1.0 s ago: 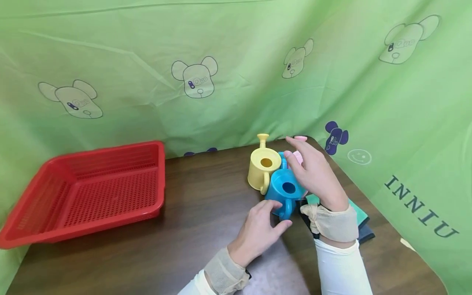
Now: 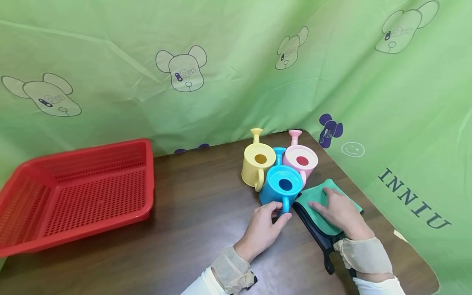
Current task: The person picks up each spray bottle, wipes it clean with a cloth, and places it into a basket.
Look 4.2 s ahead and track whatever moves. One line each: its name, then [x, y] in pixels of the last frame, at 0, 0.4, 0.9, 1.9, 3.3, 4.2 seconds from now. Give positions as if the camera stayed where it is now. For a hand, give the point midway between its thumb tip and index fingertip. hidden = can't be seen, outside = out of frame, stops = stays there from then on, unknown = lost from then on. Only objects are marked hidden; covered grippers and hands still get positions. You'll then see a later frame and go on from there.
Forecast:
blue watering can: [282, 187] [281, 187] [280, 193] [264, 207] [246, 212] [212, 189]
left hand: [294, 213] [294, 213] [290, 219] [260, 226] [235, 212] [198, 189]
right hand: [324, 197] [318, 201] [318, 201] [317, 202] [317, 210] [316, 211]

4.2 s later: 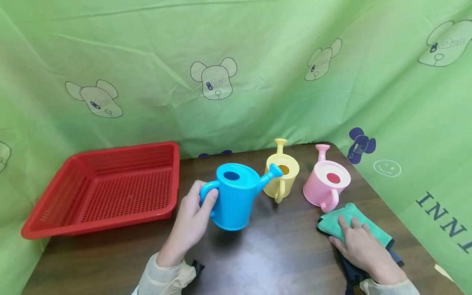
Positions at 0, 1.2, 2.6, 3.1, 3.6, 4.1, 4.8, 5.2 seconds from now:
blue watering can: [235, 196] [214, 180] [209, 178] [210, 178] [208, 177] [205, 177] [199, 174] [191, 168]
green cloth with black trim: [353, 228] [353, 228] [319, 249] [317, 253] [315, 252] [305, 252] [260, 227] [243, 198]
left hand: [220, 193] [184, 174] [179, 172] [180, 171] [178, 171] [175, 171] [170, 169] [159, 166]
right hand: [342, 229] [343, 229] [321, 228] [309, 237] [302, 231] [298, 232] [252, 198] [241, 166]

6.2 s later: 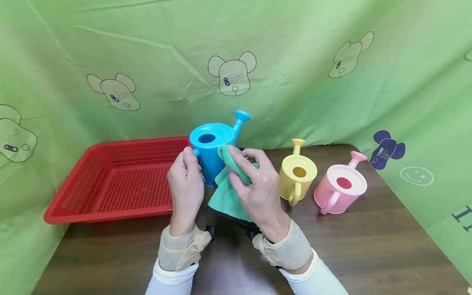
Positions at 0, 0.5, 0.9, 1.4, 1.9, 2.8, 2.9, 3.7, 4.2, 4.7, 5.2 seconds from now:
blue watering can: [212, 149] [210, 147] [212, 143] [205, 143] [198, 141] [199, 153] [201, 154] [192, 152] [185, 151] [183, 153] [195, 160]
green cloth with black trim: [230, 193] [223, 196] [223, 197] [218, 203] [215, 205] [220, 203] [226, 201] [222, 205] [223, 207] [230, 211] [244, 195]
left hand: [198, 159] [193, 161] [200, 160] [193, 159] [185, 160] [175, 163] [177, 163] [171, 163] [161, 164] [154, 165] [163, 166]
right hand: [232, 158] [225, 165] [218, 171] [212, 177] [208, 183] [224, 172] [229, 167] [216, 182] [211, 191] [217, 194] [244, 166]

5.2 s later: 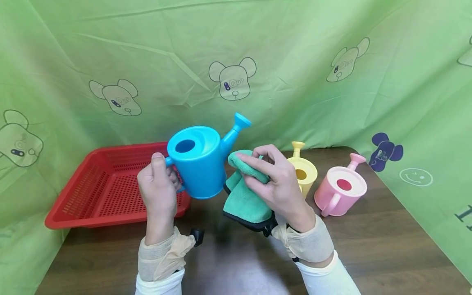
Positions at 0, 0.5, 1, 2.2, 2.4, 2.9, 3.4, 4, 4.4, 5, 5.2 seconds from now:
blue watering can: [198, 161] [209, 166] [205, 164] [187, 157] [196, 160] [210, 161] [211, 162] [206, 159] [201, 157] [194, 157] [202, 159]
green cloth with black trim: [246, 195] [248, 192] [244, 195] [245, 197] [246, 190] [253, 179] [253, 181] [250, 190] [249, 196] [251, 199] [252, 192]
left hand: [166, 167] [179, 169] [174, 168] [150, 168] [162, 169] [178, 171] [180, 172] [175, 170] [168, 169] [161, 169] [169, 171]
right hand: [246, 167] [248, 160] [242, 165] [240, 169] [252, 156] [269, 143] [267, 144] [251, 155] [245, 165] [244, 171] [252, 159]

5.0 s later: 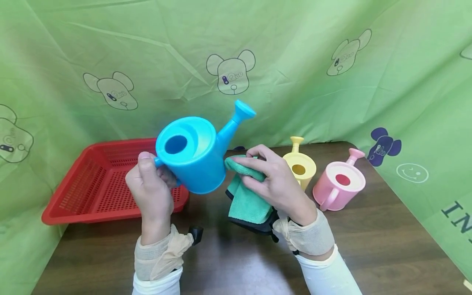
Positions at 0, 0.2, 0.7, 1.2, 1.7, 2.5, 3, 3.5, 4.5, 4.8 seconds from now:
blue watering can: [192, 154] [200, 156] [210, 157] [213, 157] [214, 155] [194, 147] [186, 141] [181, 134] [192, 144] [200, 152]
green cloth with black trim: [249, 197] [250, 189] [249, 177] [247, 183] [243, 190] [242, 193] [243, 194] [234, 202] [242, 195] [254, 184]
left hand: [158, 167] [167, 169] [181, 172] [187, 176] [188, 175] [161, 167] [155, 164] [157, 164] [161, 165] [167, 163]
right hand: [243, 168] [251, 156] [264, 142] [255, 144] [250, 149] [240, 161] [239, 163] [227, 175] [241, 163] [262, 147]

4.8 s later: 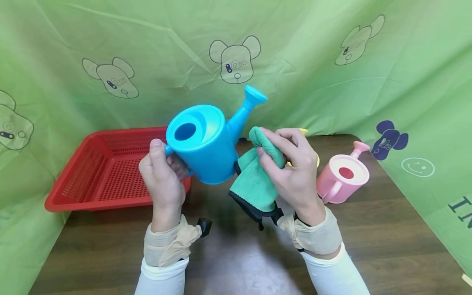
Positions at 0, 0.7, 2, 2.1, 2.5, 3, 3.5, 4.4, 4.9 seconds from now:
blue watering can: [202, 143] [205, 150] [197, 169] [196, 172] [187, 166] [184, 156] [203, 157] [199, 146] [198, 147]
green cloth with black trim: [257, 177] [267, 166] [280, 185] [282, 187] [277, 192] [278, 189] [269, 177] [270, 172] [256, 186]
left hand: [168, 154] [173, 157] [156, 176] [154, 177] [149, 172] [148, 170] [165, 169] [163, 155] [162, 156]
right hand: [266, 140] [290, 129] [281, 148] [280, 151] [277, 156] [278, 153] [277, 140] [278, 133] [257, 149]

